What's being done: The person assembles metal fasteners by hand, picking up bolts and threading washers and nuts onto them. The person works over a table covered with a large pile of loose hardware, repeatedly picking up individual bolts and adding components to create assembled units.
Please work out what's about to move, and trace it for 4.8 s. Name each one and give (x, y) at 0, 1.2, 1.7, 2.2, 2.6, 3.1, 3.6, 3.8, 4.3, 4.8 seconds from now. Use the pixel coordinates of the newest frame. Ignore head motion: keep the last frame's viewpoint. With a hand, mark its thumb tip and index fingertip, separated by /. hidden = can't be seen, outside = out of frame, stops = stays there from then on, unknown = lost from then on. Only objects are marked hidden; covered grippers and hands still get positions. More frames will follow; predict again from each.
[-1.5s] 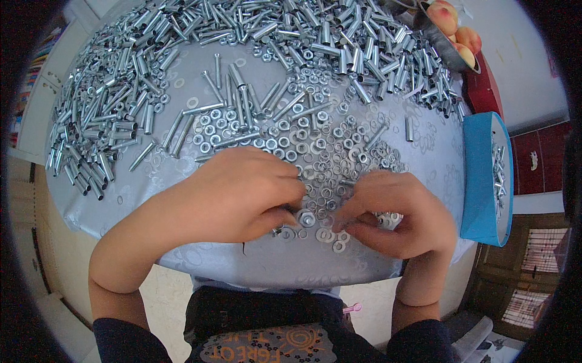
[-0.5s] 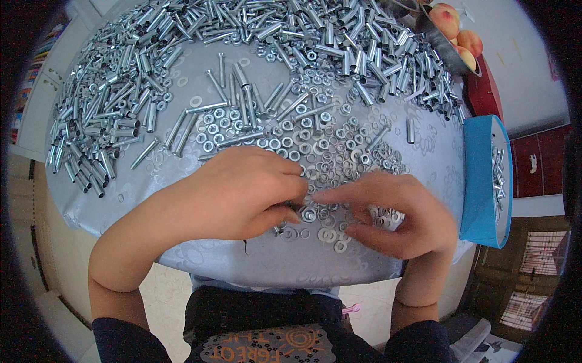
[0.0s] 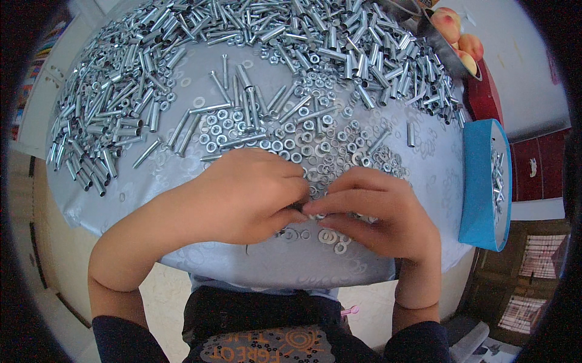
assembled sleeve anchor bolt: (305, 211) (370, 129) hidden hidden hidden hidden hidden hidden hidden hidden
long silver bolt: hidden hidden hidden hidden hidden hidden (321, 176) (313, 182) (310, 179) (310, 174)
silver tube sleeve: (245, 76) (245, 76) (245, 76) (245, 76) (245, 76) (245, 76) (245, 76) (245, 76) (247, 82) (302, 115)
left hand: (288, 217)/(290, 200) (301, 161)/(329, 137) (288, 156)/(312, 140) (230, 84)/(242, 71) (219, 63)/(226, 53) (189, 83)/(200, 71) (188, 70)/(193, 59) (206, 74)/(226, 57) (224, 83)/(245, 69) (297, 125)/(308, 118)
right hand: (326, 229)/(312, 202) (399, 122)/(383, 165) (507, 125)/(494, 127) (299, 220)/(277, 188) (307, 211)/(294, 199) (332, 208)/(320, 188) (337, 220)/(327, 205) (334, 229)/(322, 214) (332, 223)/(322, 207) (335, 223)/(316, 206)

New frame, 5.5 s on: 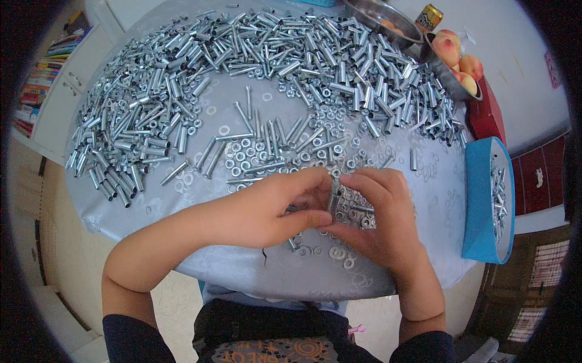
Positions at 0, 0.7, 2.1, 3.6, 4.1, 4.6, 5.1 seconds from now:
long silver bolt: (334, 198) (327, 261) (329, 257) (319, 245) stops
silver tube sleeve: (334, 196) (324, 255) (326, 255) (317, 243) stops
left hand: (324, 220)/(323, 205) (309, 252)/(315, 242) (311, 255)/(326, 248) (304, 250)/(316, 240) (308, 251)/(313, 235) (299, 248)/(315, 233) (306, 254)/(316, 237)
right hand: (328, 226)/(340, 178) (379, 181)/(387, 175) (350, 189)/(348, 175) (341, 213)/(343, 201) (340, 251)/(335, 242) (331, 257)/(329, 250) (348, 254)/(347, 237)

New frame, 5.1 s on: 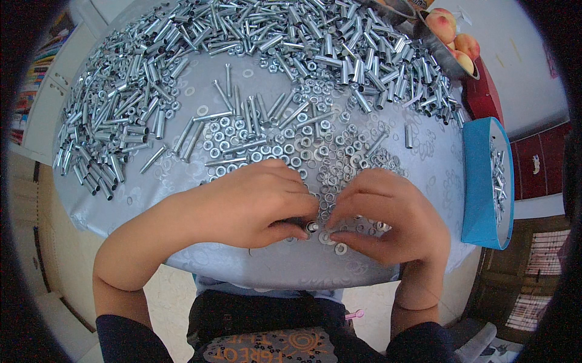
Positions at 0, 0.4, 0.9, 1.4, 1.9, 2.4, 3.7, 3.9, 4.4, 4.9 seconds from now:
right hand: (339, 240)/(338, 221) (342, 225)/(341, 210) (359, 211)/(356, 200) (347, 222)/(345, 203) (344, 223)/(347, 205) (343, 222)/(345, 205) (339, 248)/(322, 231) (329, 251)/(321, 239) (341, 184)/(329, 169) (339, 186)/(334, 176)

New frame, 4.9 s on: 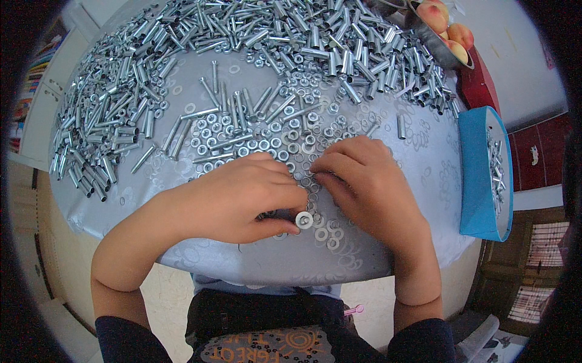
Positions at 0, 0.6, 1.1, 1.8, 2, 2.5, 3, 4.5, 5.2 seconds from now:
long silver bolt: (304, 220) (300, 219) (301, 220) (304, 219) (302, 220) (302, 221) (304, 222) (307, 221) (297, 232)
flat silver washer: (304, 220) (300, 219) (301, 220) (304, 219) (302, 220) (302, 221) (304, 222) (307, 221) (297, 232)
small split lock washer: hidden (304, 216) (305, 217) (304, 219) (302, 220) (302, 221) (304, 222) (307, 221) (297, 232)
right hand: (329, 179)/(323, 169) (333, 233)/(320, 216) (335, 232)/(320, 215) (370, 191)/(362, 178) (369, 194)/(362, 181) (362, 190)/(355, 169) (355, 191)/(349, 169) (322, 210)/(318, 192) (323, 194)/(306, 179)

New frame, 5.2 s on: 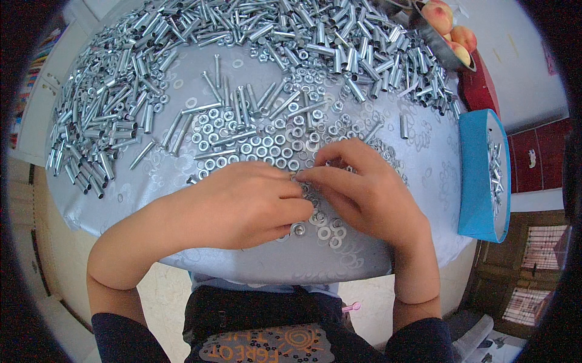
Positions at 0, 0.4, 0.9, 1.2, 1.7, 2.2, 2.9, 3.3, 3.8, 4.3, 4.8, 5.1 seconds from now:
long silver bolt: (299, 231) (294, 237) (290, 237) (289, 237) (308, 223) hidden hidden (311, 228) stops
flat silver washer: (299, 231) (294, 237) (290, 237) (289, 237) (308, 223) hidden hidden (310, 228) stops
small split lock washer: (299, 231) (294, 237) (290, 237) (289, 237) (308, 223) hidden hidden hidden hidden hidden hidden hidden
right hand: (326, 192)/(309, 177) (334, 189)/(316, 174) (342, 186)/(332, 171) (346, 189)/(337, 175) (336, 204)/(333, 185) (320, 238)/(311, 223) (322, 244)/(314, 220) (322, 243)/(318, 213) (335, 251)/(322, 222) (340, 248)/(323, 221) (343, 242)/(325, 220) (348, 239)/(326, 216)

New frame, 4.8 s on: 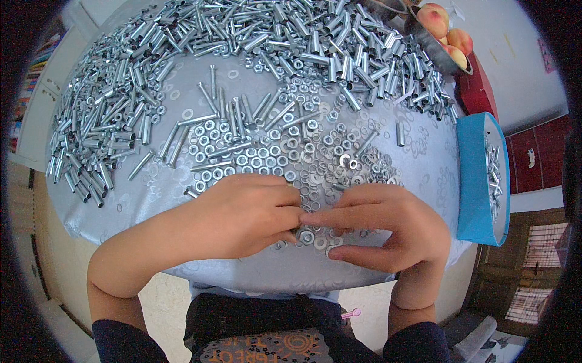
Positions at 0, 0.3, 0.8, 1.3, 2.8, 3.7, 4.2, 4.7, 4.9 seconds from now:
long silver bolt: (306, 237) (306, 236) (306, 235) (320, 206) (516, 149) hidden hidden hidden hidden
silver tube sleeve: hidden hidden hidden (313, 205) (519, 147) hidden hidden hidden hidden
flat silver washer: (306, 237) (306, 236) (306, 235) (330, 207) (513, 152) hidden hidden hidden hidden
silver hex nut: (307, 237) (307, 236) (306, 235) (337, 207) (511, 153) hidden hidden hidden hidden
long silver bolt: (301, 119) (301, 119) (301, 119) (301, 119) (301, 119) (301, 119) (301, 119) (300, 147) (294, 142)
left hand: (280, 239)/(289, 224) (280, 238)/(290, 223) (281, 238)/(291, 222) (292, 222)/(298, 203) (290, 208)/(303, 145) (221, 133)/(246, 99) (166, 86)/(184, 76) (132, 129)/(133, 120) (137, 124)/(133, 117)
right hand: (339, 251)/(321, 231) (344, 249)/(322, 226) (339, 251)/(318, 225) (332, 228)/(340, 204) (523, 146)/(511, 144) (298, 188)/(305, 110) (319, 164)/(315, 137) (326, 181)/(326, 160) (333, 189)/(333, 167)

